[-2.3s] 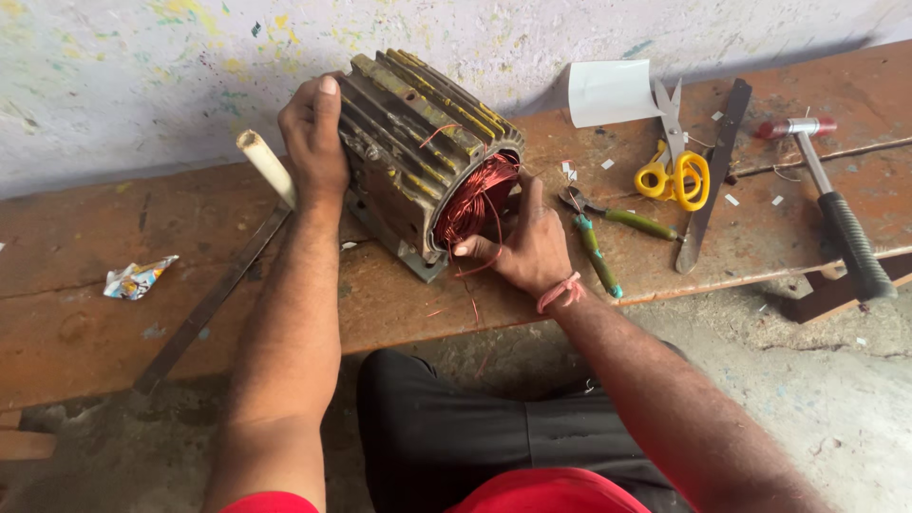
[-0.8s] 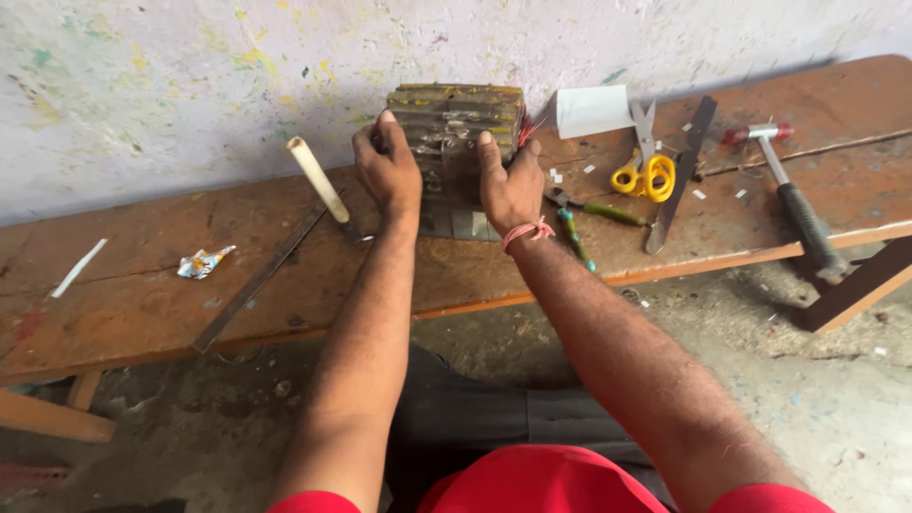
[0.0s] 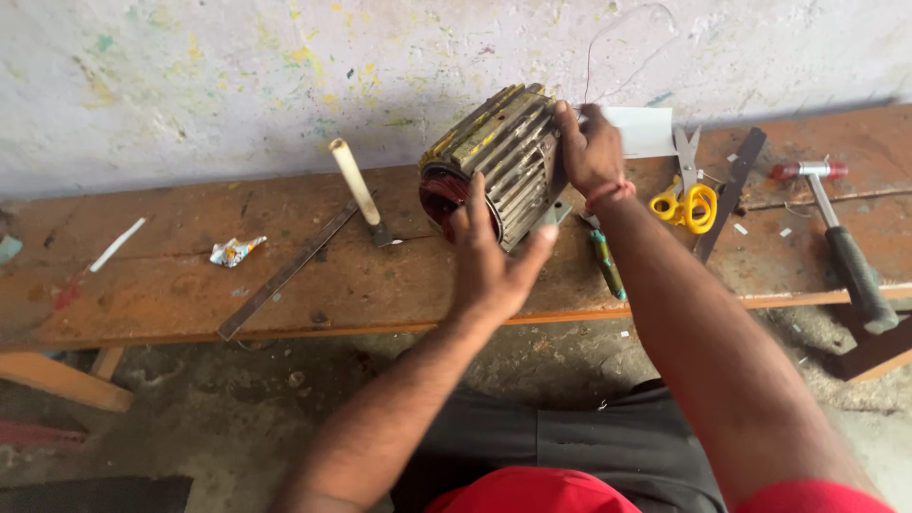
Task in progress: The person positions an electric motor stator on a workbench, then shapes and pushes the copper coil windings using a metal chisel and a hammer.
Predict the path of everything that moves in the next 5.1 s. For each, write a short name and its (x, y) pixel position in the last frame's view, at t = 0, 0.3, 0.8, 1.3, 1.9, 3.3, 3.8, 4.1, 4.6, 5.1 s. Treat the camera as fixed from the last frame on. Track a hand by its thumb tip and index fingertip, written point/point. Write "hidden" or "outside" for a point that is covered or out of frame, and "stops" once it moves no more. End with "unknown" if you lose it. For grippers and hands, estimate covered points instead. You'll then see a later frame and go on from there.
ribbed motor stator with copper windings: (492, 164) (494, 167) (494, 163) (514, 159) (517, 150) (521, 152) (522, 149) (521, 149) (517, 150) (513, 154)
red-tipped mallet with black grip: (836, 232) (836, 232) (836, 232) (836, 232) (828, 200) (595, 261) (581, 252) (593, 272) (674, 245) (654, 232)
left hand: (548, 226)/(463, 175) (427, 109)/(414, 101) (464, 103)/(485, 127) (483, 129)/(482, 114) (453, 190)/(464, 175) (453, 177)/(461, 183) (455, 177)/(463, 184) (449, 175)/(457, 183) (517, 208)/(449, 159) (502, 207)/(453, 162)
right hand: (561, 105)/(576, 113) (511, 162)/(560, 120) (486, 145)/(521, 105) (544, 121)/(526, 91) (779, 220)/(828, 203) (624, 266)/(598, 241) (600, 267)/(584, 242) (616, 279)/(600, 248) (682, 256)/(695, 236) (653, 247)/(668, 223)

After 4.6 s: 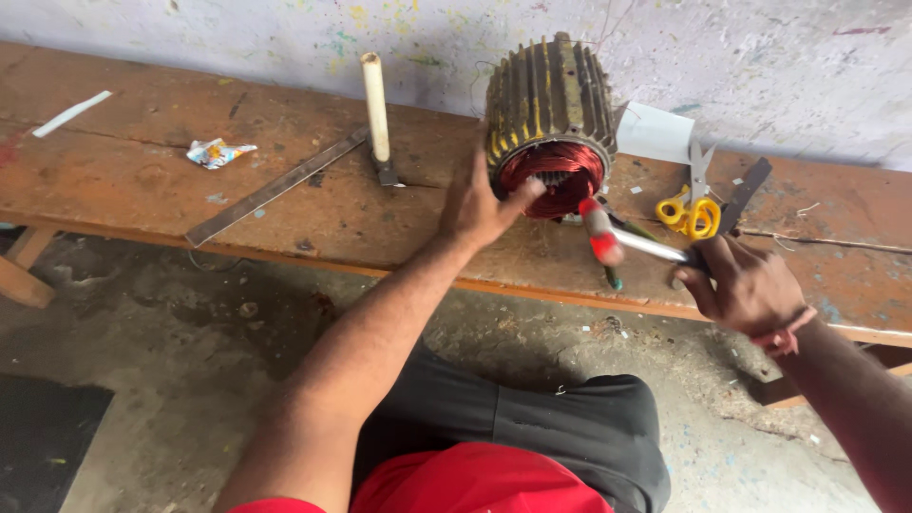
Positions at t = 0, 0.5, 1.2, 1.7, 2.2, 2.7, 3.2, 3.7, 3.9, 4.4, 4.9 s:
red-tipped mallet with black grip: (690, 258) (676, 240) (666, 255) (655, 253) (675, 237) (843, 262) (825, 259) (815, 261) (821, 261) (837, 275) (837, 275)
left hand: (536, 188)/(480, 118) (520, 184)/(482, 123) (524, 178)/(483, 118) (523, 179)/(481, 115) (526, 177)/(482, 113) (561, 148)/(593, 96) (544, 157)/(571, 110) (563, 128)/(566, 130) (578, 140)/(575, 121) (535, 179)/(494, 121) (518, 203)/(497, 149)
right hand: (684, 271)/(698, 256) (659, 257)/(677, 238) (657, 243)/(677, 222) (663, 231)/(674, 220) (671, 229)/(691, 219) (821, 278)/(842, 288) (805, 263)/(842, 276) (801, 269)/(828, 282) (797, 259)/(839, 275) (572, 194)/(640, 145) (577, 197)/(608, 191)

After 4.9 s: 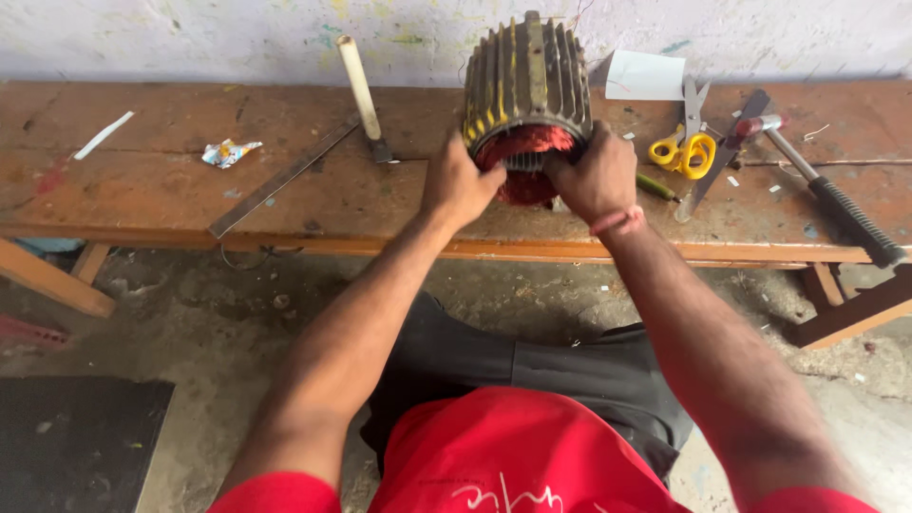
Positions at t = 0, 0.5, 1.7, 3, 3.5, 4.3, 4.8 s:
ribbed motor stator with copper windings: (526, 111) (527, 150) (534, 144) (517, 102) (528, 99) stops
steel hammer with pale wooden handle: (365, 101) (365, 101) (365, 101) (365, 101) (402, 103) (529, 221) (510, 256)
long flat metal chisel: (286, 175) (286, 175) (286, 175) (286, 175) (286, 175) (313, 163) (343, 159)
left hand: (500, 171)/(476, 125) (530, 118)/(503, 52) (594, 120)/(584, 62) (506, 187)/(445, 121) (404, 120)/(390, 117) (313, 170)/(306, 144) (348, 178)/(337, 182)
right hand: (554, 158)/(583, 150) (477, 371)/(495, 355) (508, 354)/(515, 342) (543, 181)/(578, 133) (537, 321)/(539, 289) (526, 229)/(527, 200) (493, 246)/(520, 240)

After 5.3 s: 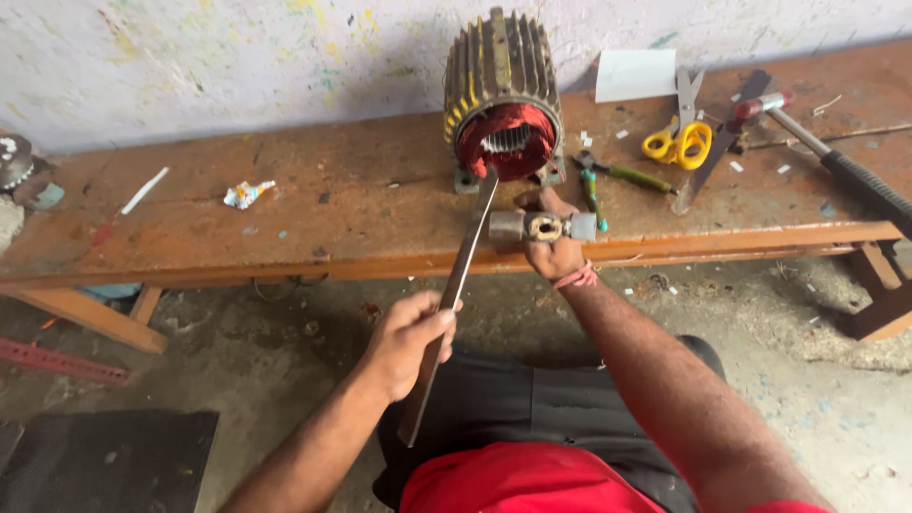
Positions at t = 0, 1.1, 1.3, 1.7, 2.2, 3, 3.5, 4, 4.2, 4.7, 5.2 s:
steel hammer with pale wooden handle: (544, 229) (593, 195) (611, 177) (606, 182) (584, 187) (577, 188) (603, 190) (580, 192) (575, 188) (571, 178) (567, 178)
long flat metal chisel: (447, 306) (515, 225) (523, 219) (525, 224) (517, 233) (515, 250) (513, 266) (520, 240) (521, 235) (520, 240) (517, 244)
left hand: (450, 316)/(457, 312) (512, 205)/(520, 213) (515, 200)/(523, 210) (519, 202)/(529, 214) (511, 213)/(522, 224) (506, 244)/(518, 256) (511, 268)/(517, 284) (539, 227)/(532, 238) (535, 219)/(532, 232) (533, 225)/(536, 235) (534, 239)/(532, 252)
right hand: (525, 212)/(522, 201) (550, 196)/(550, 198) (584, 201)/(598, 211) (590, 200)/(598, 200) (576, 209)/(593, 216) (571, 215)/(585, 220) (582, 215)/(583, 228) (564, 219)/(566, 218) (562, 215)/(564, 219) (569, 209)/(581, 202) (569, 205)/(594, 207)

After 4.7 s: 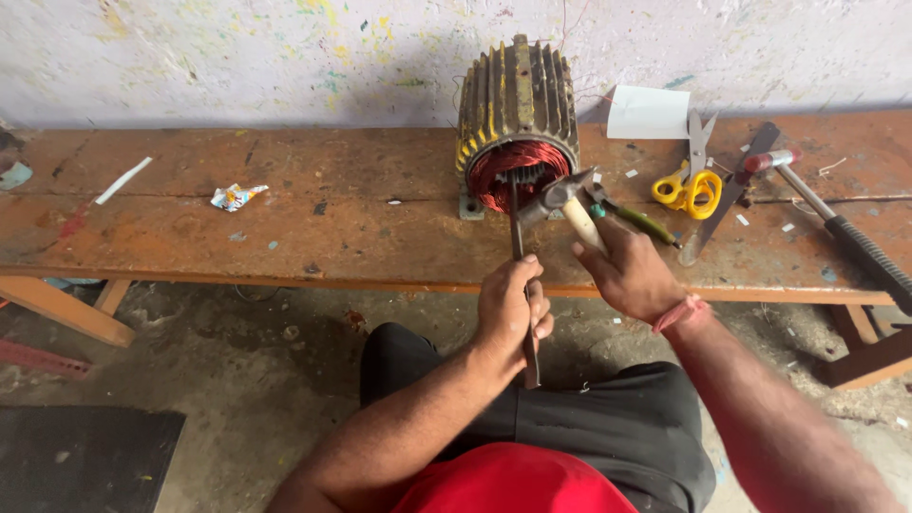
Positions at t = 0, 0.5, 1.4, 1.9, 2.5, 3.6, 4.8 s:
steel hammer with pale wooden handle: (583, 224) (581, 223) (600, 214) (618, 242) (578, 218) (621, 200) (559, 190)
long flat metal chisel: (522, 279) (520, 286) (505, 308) (519, 277) (521, 283) stops
left hand: (534, 260)/(536, 270) (535, 276)/(532, 289) (519, 304)/(515, 321) (534, 258)/(533, 271) (531, 260)/(534, 274) (540, 267)/(542, 283) (525, 260)/(535, 280)
right hand: (574, 246)/(586, 238) (573, 242)/(599, 244) (587, 233)/(586, 245) (602, 263)/(608, 237) (583, 246)/(576, 190) (618, 229)/(628, 167) (569, 207)/(540, 165)

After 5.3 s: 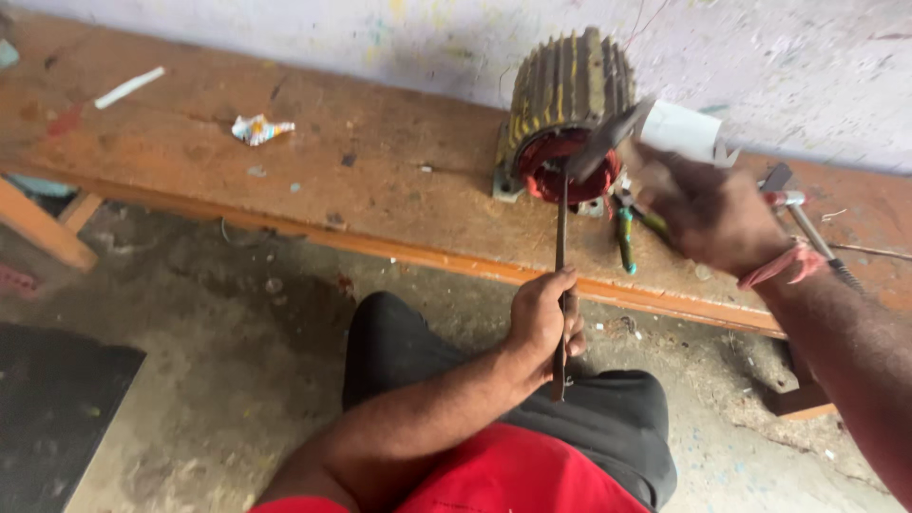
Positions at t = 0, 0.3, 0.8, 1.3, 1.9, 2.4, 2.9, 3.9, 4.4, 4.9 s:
steel hammer with pale wooden handle: (644, 171) (625, 194) (711, 296) (762, 365) (794, 294) (806, 249) (799, 245) (702, 353) (644, 302) (650, 233)
long flat metal chisel: (560, 282) (553, 288) (541, 316) (668, 356) (694, 331) (710, 294) (707, 288) (487, 328) (554, 276) (554, 283)
left hand: (569, 265)/(573, 293) (563, 280)/(565, 306) (549, 354)/(533, 347) (571, 287)/(564, 219) (594, 120)/(597, 103) (606, 177)/(591, 96) (609, 155)/(599, 105) (498, 361)/(489, 355) (571, 245)/(576, 257) (564, 254)/(564, 269)
right hand: (637, 209)/(625, 161) (628, 234)/(612, 183) (667, 299)/(671, 310) (698, 356)/(688, 342) (744, 288)/(746, 272) (780, 229)/(777, 217) (775, 223)/(781, 201) (658, 336)/(652, 337) (628, 315)/(626, 288) (653, 235)/(665, 203)

